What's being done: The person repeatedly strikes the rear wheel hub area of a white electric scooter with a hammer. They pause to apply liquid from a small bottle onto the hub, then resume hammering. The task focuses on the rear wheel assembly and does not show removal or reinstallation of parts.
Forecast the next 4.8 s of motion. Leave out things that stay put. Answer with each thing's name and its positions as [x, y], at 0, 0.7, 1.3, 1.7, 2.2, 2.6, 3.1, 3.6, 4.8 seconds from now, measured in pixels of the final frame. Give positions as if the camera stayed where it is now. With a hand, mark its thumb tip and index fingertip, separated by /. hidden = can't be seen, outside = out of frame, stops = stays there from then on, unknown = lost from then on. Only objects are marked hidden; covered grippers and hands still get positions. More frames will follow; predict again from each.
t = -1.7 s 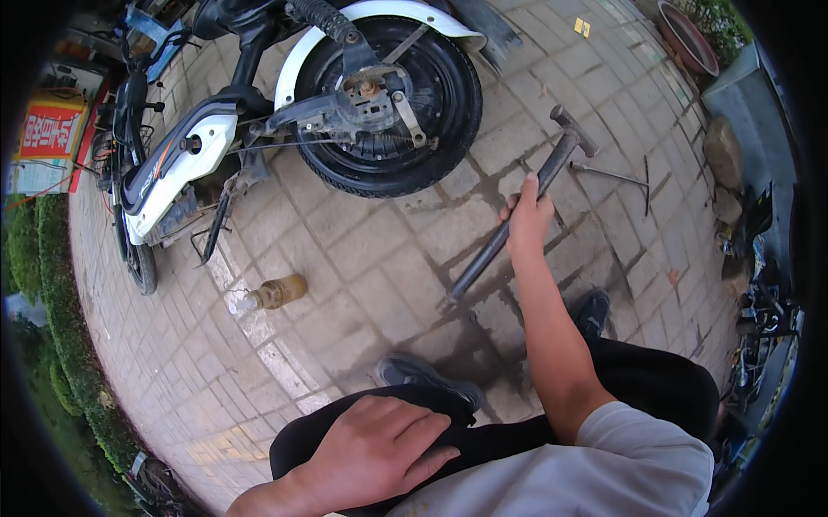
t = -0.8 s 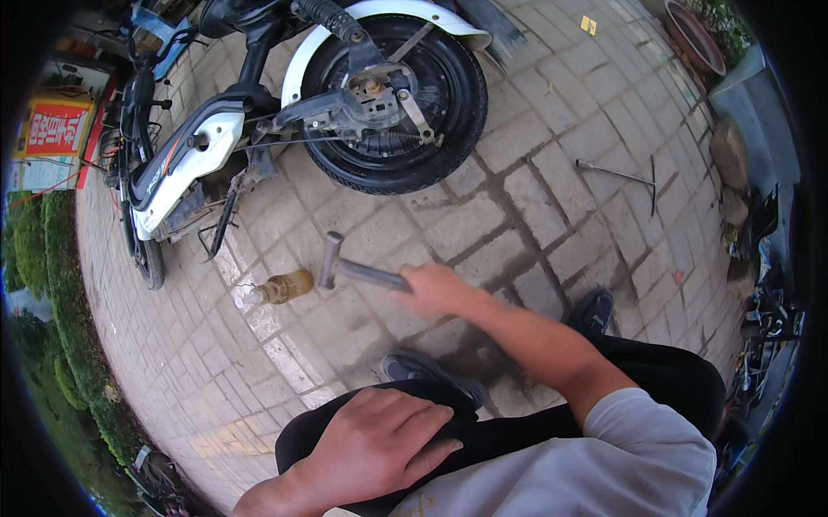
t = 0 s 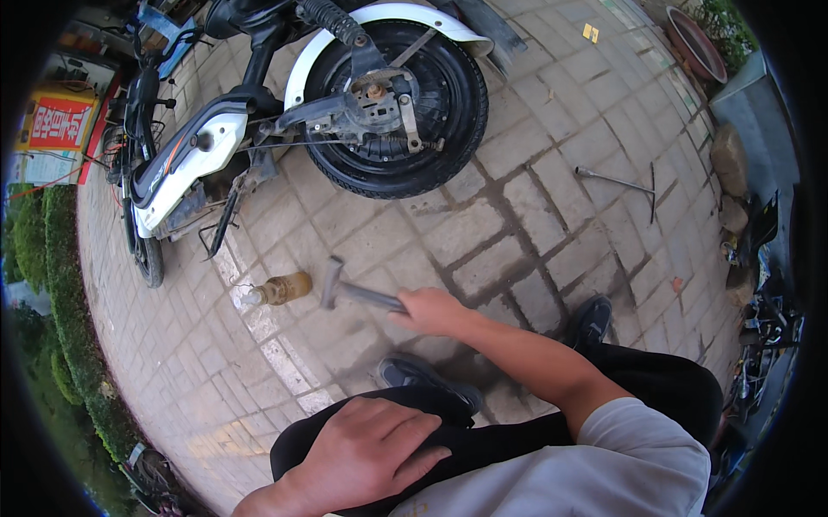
long-handled metal hammer: [382, 300] [464, 209] [394, 288] [399, 266] [537, 194] [384, 290] [455, 221] [502, 193] [535, 188]
right hand: [395, 315]/[409, 303] [454, 217]/[465, 228] [404, 298]/[422, 288] [402, 274]/[419, 268] [536, 170]/[529, 179] [392, 310]/[407, 297] [434, 240]/[452, 246] [489, 187]/[492, 194] [533, 156]/[531, 174]

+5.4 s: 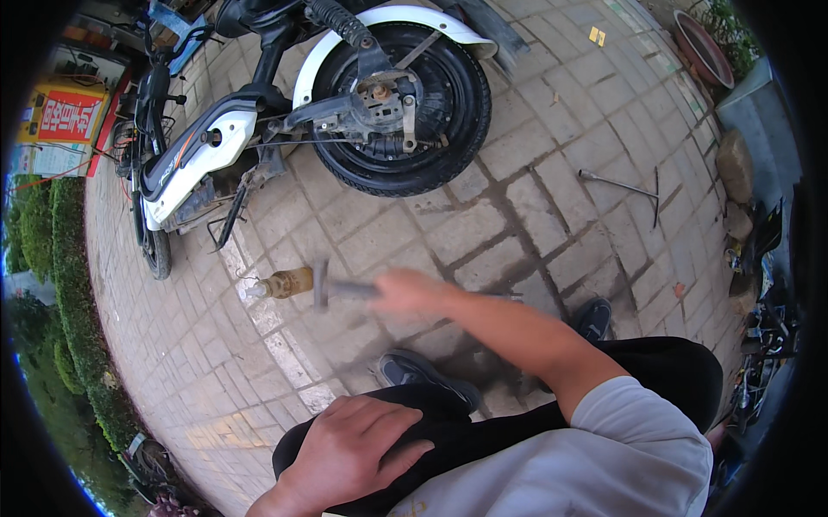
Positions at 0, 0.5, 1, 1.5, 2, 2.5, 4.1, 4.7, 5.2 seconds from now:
long-handled metal hammer: [370, 291] [440, 218] [464, 208] [445, 214] [415, 255] [491, 197] [444, 202] [365, 338] [538, 192]
right hand: [377, 304]/[393, 297] [421, 236]/[441, 235] [457, 216]/[464, 224] [431, 217]/[444, 229] [415, 269]/[425, 264] [476, 187]/[479, 202] [426, 207]/[442, 213] [371, 338]/[374, 328] [540, 162]/[535, 175]

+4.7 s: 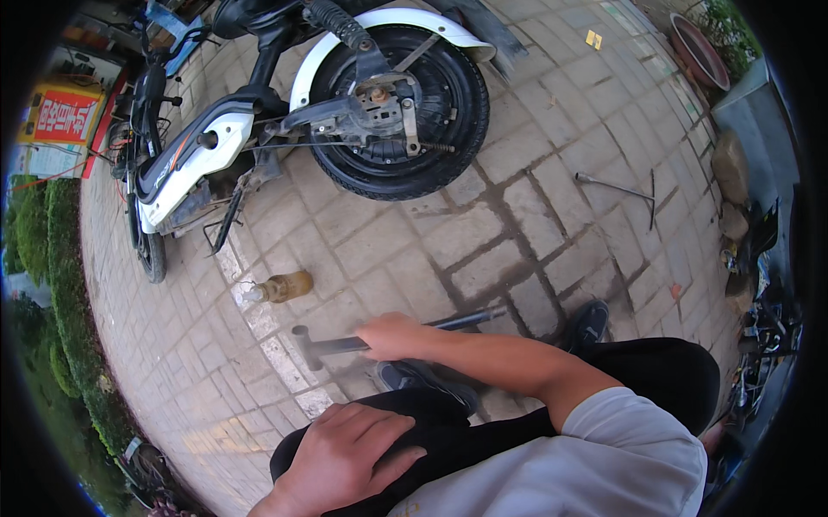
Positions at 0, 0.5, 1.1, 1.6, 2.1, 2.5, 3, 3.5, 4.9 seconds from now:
long-handled metal hammer: [362, 343] [536, 196] [436, 215] [457, 225] [482, 206] [427, 249] [497, 206] [370, 286] [495, 203]
right hand: [368, 343]/[371, 332] [538, 165]/[533, 178] [409, 236]/[424, 241] [445, 237]/[450, 245] [465, 202]/[475, 215] [422, 264]/[433, 256] [480, 185]/[486, 202] [376, 292]/[388, 282] [480, 183]/[481, 196]

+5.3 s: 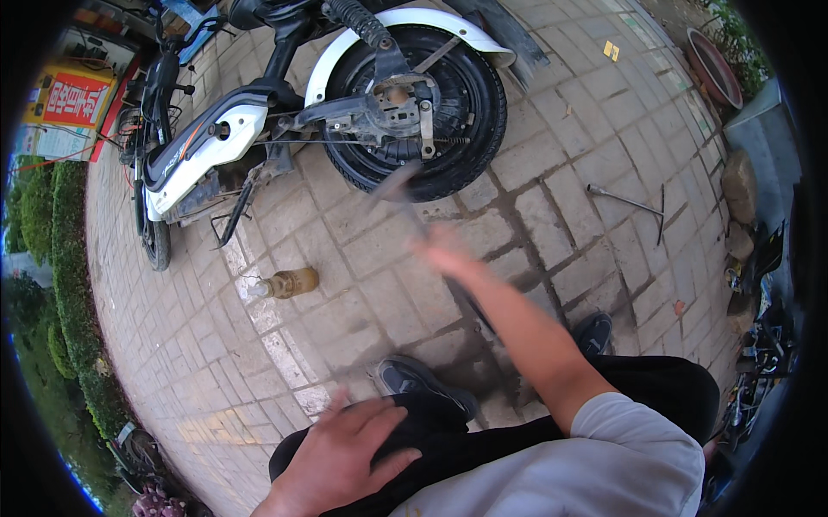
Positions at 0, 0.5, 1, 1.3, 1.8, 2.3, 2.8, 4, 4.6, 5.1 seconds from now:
long-handled metal hammer: [424, 235] [461, 228] [477, 221] [507, 209] [443, 214] [467, 213] [446, 212] [538, 210] [370, 325] [562, 201]
right hand: [407, 247]/[424, 252] [449, 238]/[456, 249] [466, 214]/[476, 223] [496, 184]/[497, 198] [423, 224]/[435, 234] [457, 224]/[463, 228] [430, 222]/[442, 229] [539, 182]/[537, 193] [369, 336]/[375, 323] [586, 163]/[580, 178]

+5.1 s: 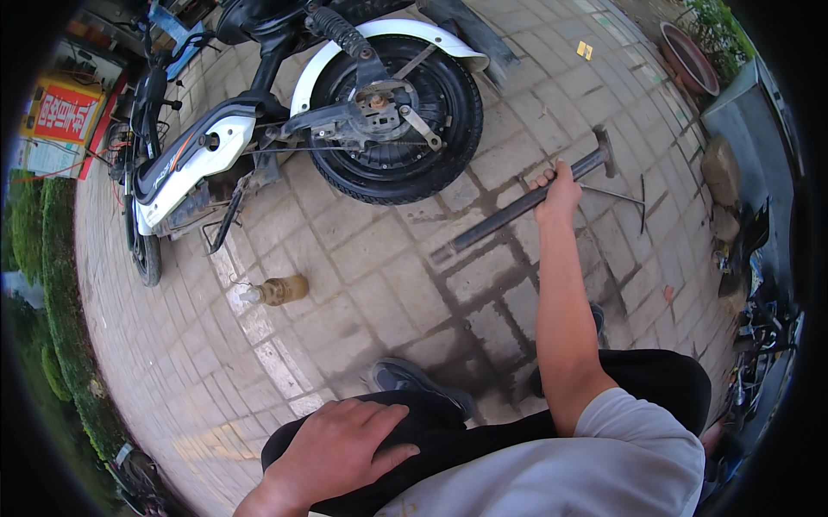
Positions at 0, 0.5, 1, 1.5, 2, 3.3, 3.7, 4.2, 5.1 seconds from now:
long-handled metal hammer: [541, 194] [367, 316] [521, 202] [377, 306] [508, 214] [498, 212] [366, 301] [530, 199] [538, 196]
right hand: [562, 156]/[557, 171] [367, 325]/[372, 314] [520, 173]/[517, 189] [380, 317]/[384, 306] [502, 193]/[502, 203] [510, 180]/[509, 192] [378, 309]/[378, 301] [523, 176]/[518, 187] [531, 169]/[531, 181]

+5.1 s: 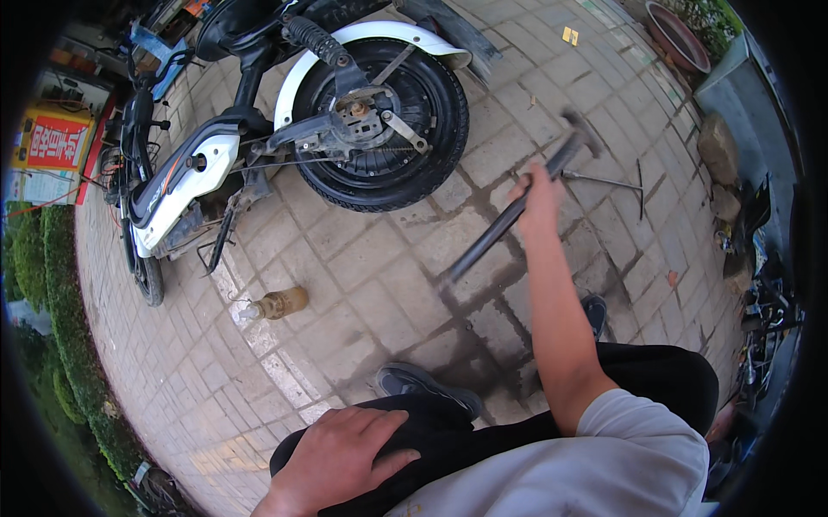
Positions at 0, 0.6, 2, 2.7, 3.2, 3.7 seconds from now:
long-handled metal hammer: [530, 191] [361, 299] [519, 194] [418, 215] [442, 221] [431, 217]
right hand: [521, 164]/[522, 176] [367, 312]/[376, 302] [506, 171]/[505, 180] [394, 246]/[405, 242] [440, 234]/[443, 239] [415, 229]/[426, 234]

